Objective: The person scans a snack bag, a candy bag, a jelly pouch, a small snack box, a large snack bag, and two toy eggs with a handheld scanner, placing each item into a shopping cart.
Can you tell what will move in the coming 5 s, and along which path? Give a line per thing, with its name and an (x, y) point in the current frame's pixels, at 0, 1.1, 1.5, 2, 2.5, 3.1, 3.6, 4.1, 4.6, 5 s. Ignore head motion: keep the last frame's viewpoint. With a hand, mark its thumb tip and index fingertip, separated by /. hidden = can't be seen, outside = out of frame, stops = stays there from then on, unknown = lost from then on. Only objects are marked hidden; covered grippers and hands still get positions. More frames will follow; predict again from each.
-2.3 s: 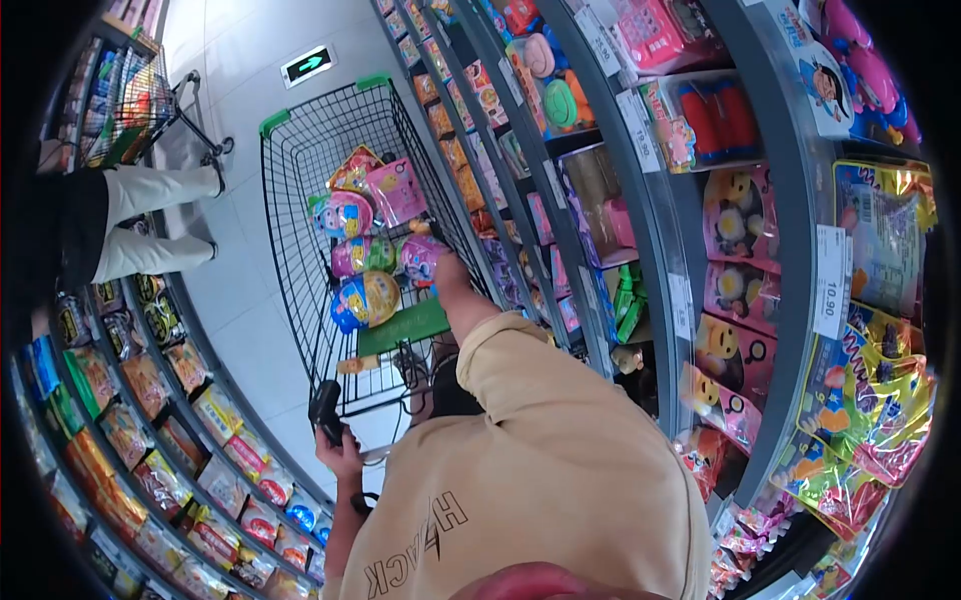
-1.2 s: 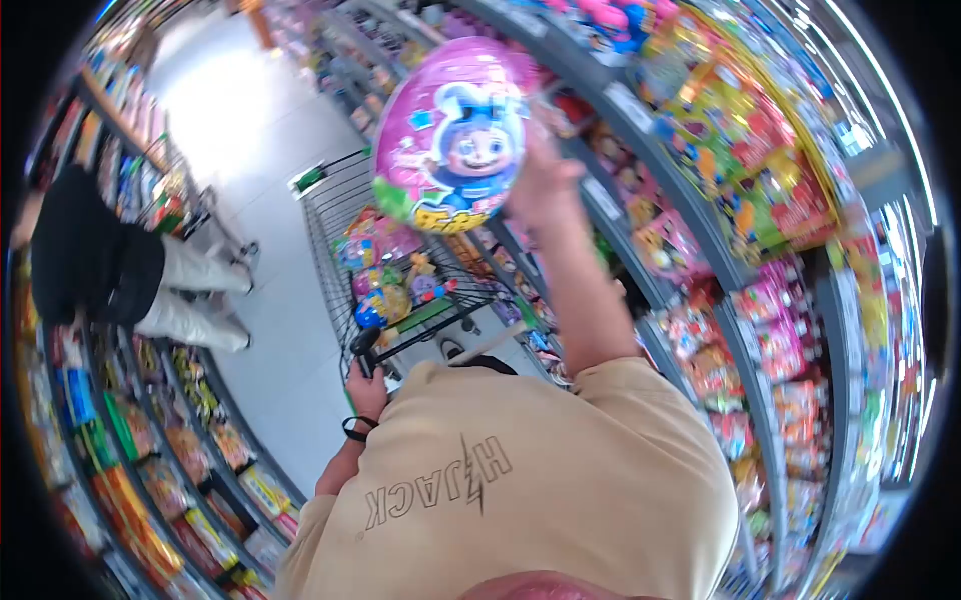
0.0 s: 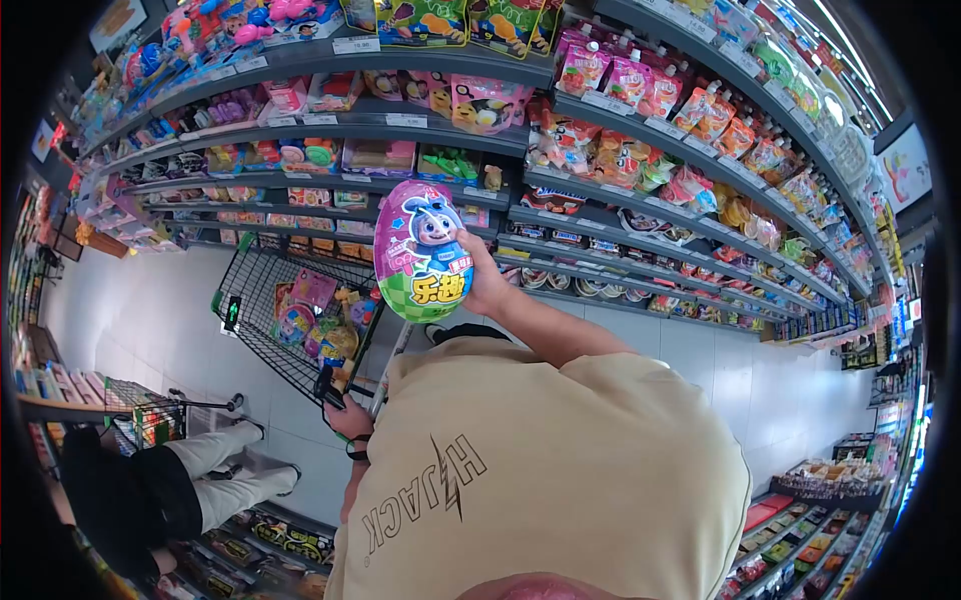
shopping cart with green trim: (300, 315) (304, 300) (306, 288) (301, 290) (289, 284) (282, 281) stops
black handheld barcode scanner: (327, 387) (326, 396) (325, 383) (323, 384) (313, 368) (302, 360) (301, 363) (297, 359) (301, 364) (301, 367)
purple and green toy egg: (423, 252) (395, 157) (383, 153) (379, 152) (369, 163) (375, 178) (362, 186) (371, 177) (373, 172) (365, 159)
left hand: (341, 394)/(330, 395) (341, 398)/(328, 393) (344, 388)/(334, 386) (339, 388)/(329, 383) (329, 374)/(318, 368) (318, 368)/(307, 367) (311, 369)/(299, 367) (312, 365)/(302, 362) (318, 372)/(310, 371) (316, 372)/(309, 374)
right hand: (459, 231)/(419, 233) (423, 141)/(394, 148) (407, 144)/(389, 147) (398, 145)/(386, 143) (389, 158)/(375, 154) (396, 174)/(383, 166) (379, 181)/(373, 171) (390, 170)/(381, 170) (393, 165)/(383, 164) (386, 149)/(372, 149)

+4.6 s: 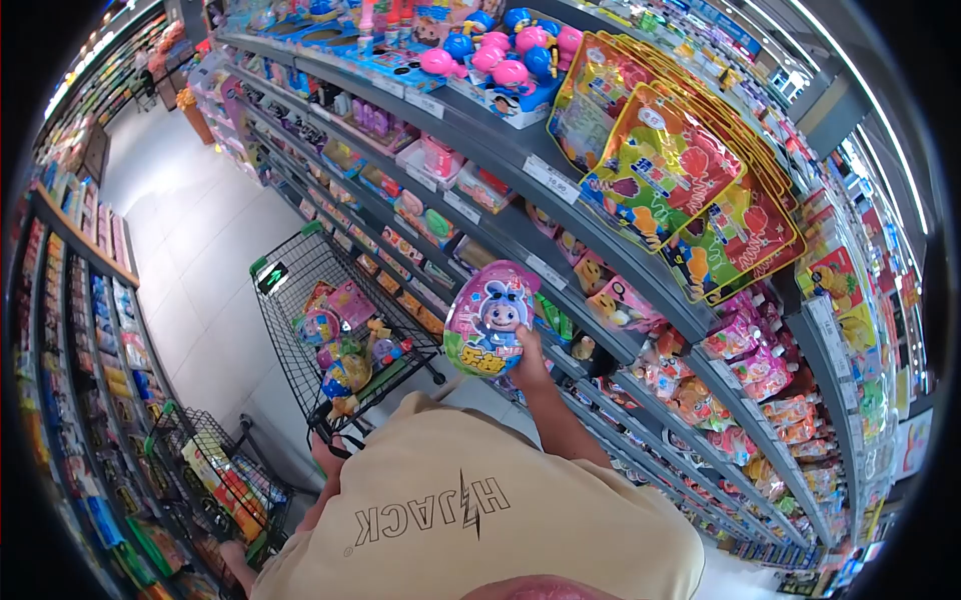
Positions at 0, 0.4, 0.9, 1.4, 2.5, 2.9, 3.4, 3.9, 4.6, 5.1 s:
shopping cart with green trim: (339, 327) (340, 329) (349, 324) (335, 318) (258, 264) (263, 248) (268, 241) (243, 224) (218, 223) (240, 221)
black handheld barcode scanner: (321, 420) (320, 422) (321, 421) (313, 428) (241, 337) (244, 333) (242, 333) (226, 305) (214, 287) (214, 304)
purple and green toy egg: (491, 319) (489, 307) (492, 316) (458, 295) (372, 226) (332, 203) (288, 110) (333, 4) (346, 18) (346, 18)
left hand: (335, 437)/(326, 430) (332, 436)/(324, 431) (335, 432)/(327, 428) (326, 435)/(318, 432) (250, 346)/(243, 345) (252, 340)/(244, 341) (251, 340)/(247, 342) (234, 313)/(228, 314) (217, 296)/(213, 295) (219, 306)/(215, 308)
right hand: (515, 329)/(504, 313) (518, 314)/(502, 295) (516, 322)/(508, 306) (490, 285)/(466, 278) (375, 213)/(369, 210) (334, 190)/(334, 185) (270, 123)/(295, 86) (301, 19)/outside (236, 86)/(243, 68) (264, 215)/(266, 208)

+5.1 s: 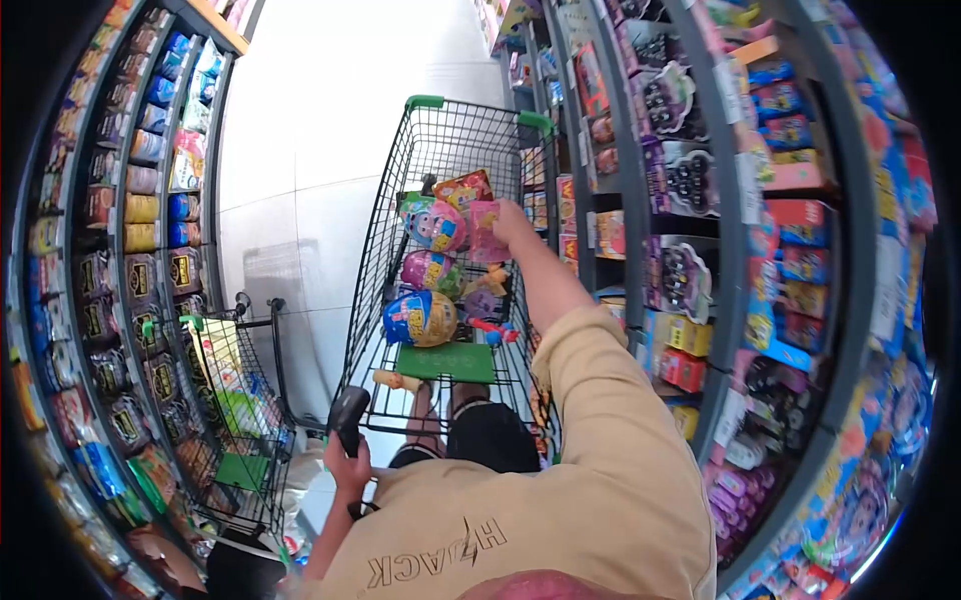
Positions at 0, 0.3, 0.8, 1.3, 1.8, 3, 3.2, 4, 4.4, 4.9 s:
shopping cart with green trim: (453, 262) (449, 241) (430, 231) (417, 233) (414, 244) (428, 258) stops
black handheld barcode scanner: (348, 415) (350, 413) (347, 405) (348, 398) (366, 409) (585, 532) (580, 538) hidden hidden hidden
pink snack pouch: (486, 231) (486, 234) (459, 228) (439, 268) (468, 402) (558, 559) (595, 574) (620, 595) outside outside
colorful yellow-edged candy bag: (464, 190) (464, 190) (435, 195) (446, 220) (471, 314) (606, 408) (597, 427) (541, 448) (545, 457) (549, 470)
left hand: (360, 443)/(351, 434) (364, 441)/(358, 430) (360, 430)/(354, 420) (361, 425)/(352, 410) (384, 435)/(371, 416) (583, 532)/(580, 538) (579, 535)/(572, 544) (569, 556)/(575, 549) stops
right hand: (489, 220)/(499, 202) (475, 215)/(498, 180) (452, 202)/(467, 194) (464, 291)/(484, 284) (499, 551)/(519, 537) outside outside outside outside outside

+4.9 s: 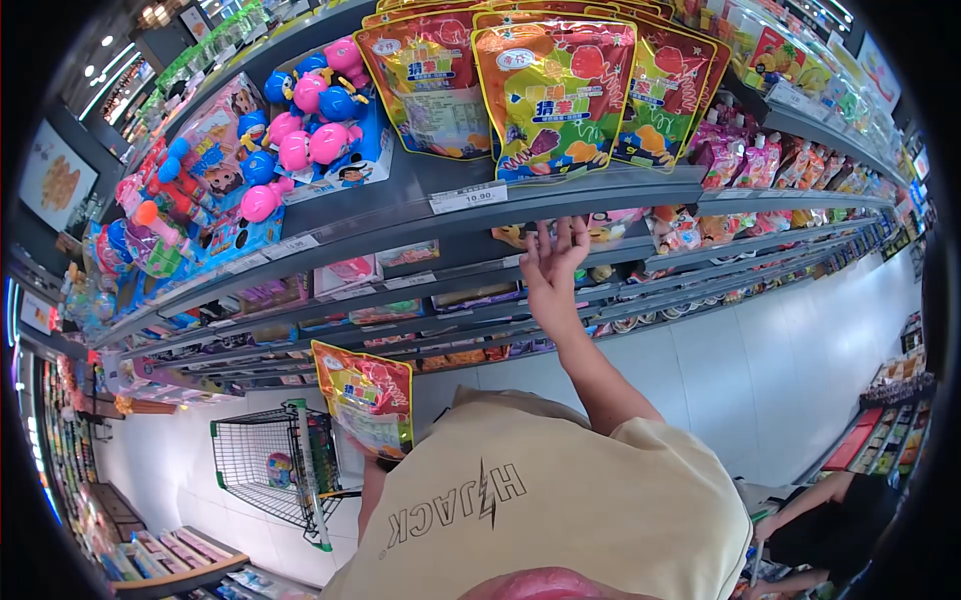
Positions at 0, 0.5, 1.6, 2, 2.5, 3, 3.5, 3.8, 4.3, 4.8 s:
black handheld barcode scanner: hidden (357, 365) (370, 386) (360, 398) (346, 408) (320, 429) (268, 540) outside (284, 537) (286, 563)
colorful yellow-edged candy bag: (365, 399) (415, 377) (391, 83) (418, 101) (427, 97) stops
left hand: (353, 404)/(360, 394) (378, 375)/(389, 367) (384, 396)/(383, 384) (374, 404)/(374, 395) (363, 406)/(355, 399) (355, 425)/(336, 412) (268, 519)/(265, 519) (259, 592)/(259, 599) (300, 543)/(292, 536) (302, 561)/(300, 562)
right hand: (527, 256)/(577, 214) (462, 355)/(442, 315) (370, 43)/(375, 6) (402, 57)/(371, 10) (379, 286)/(383, 286) (479, 373)/(482, 367) (513, 397)/(516, 394) (368, 437)/(373, 438) (284, 548)/(295, 549) (242, 512)/(250, 517)

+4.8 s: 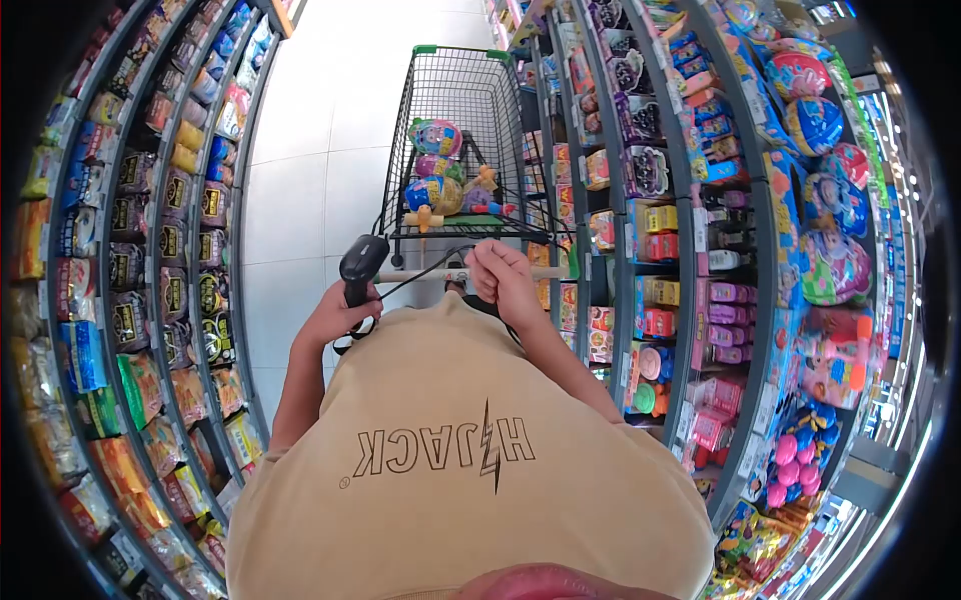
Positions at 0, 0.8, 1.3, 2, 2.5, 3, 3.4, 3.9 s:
black handheld barcode scanner: (362, 265) (357, 231) (354, 229) (359, 191) (371, 183) (369, 165) (365, 144) (363, 140)
blue and gold toy egg: (432, 195) (438, 188) (435, 191) (512, 109) (581, 98) (635, 94) (813, 131) (842, 178)
left hand: (379, 307)/(374, 300) (382, 245)/(373, 239) (380, 242)/(370, 237) (383, 211)/(373, 204) (389, 204)/(381, 200) (382, 191)/(371, 185) (375, 171)/(366, 163) (373, 167)/(367, 153)
right hand: (482, 247)/(472, 262) (453, 196)/(461, 179) (446, 202)/(442, 166) (554, 107)/(521, 98) (622, 111)/(591, 92) (667, 123)/(638, 96) (789, 130)/(813, 158) (819, 168)/(855, 223)

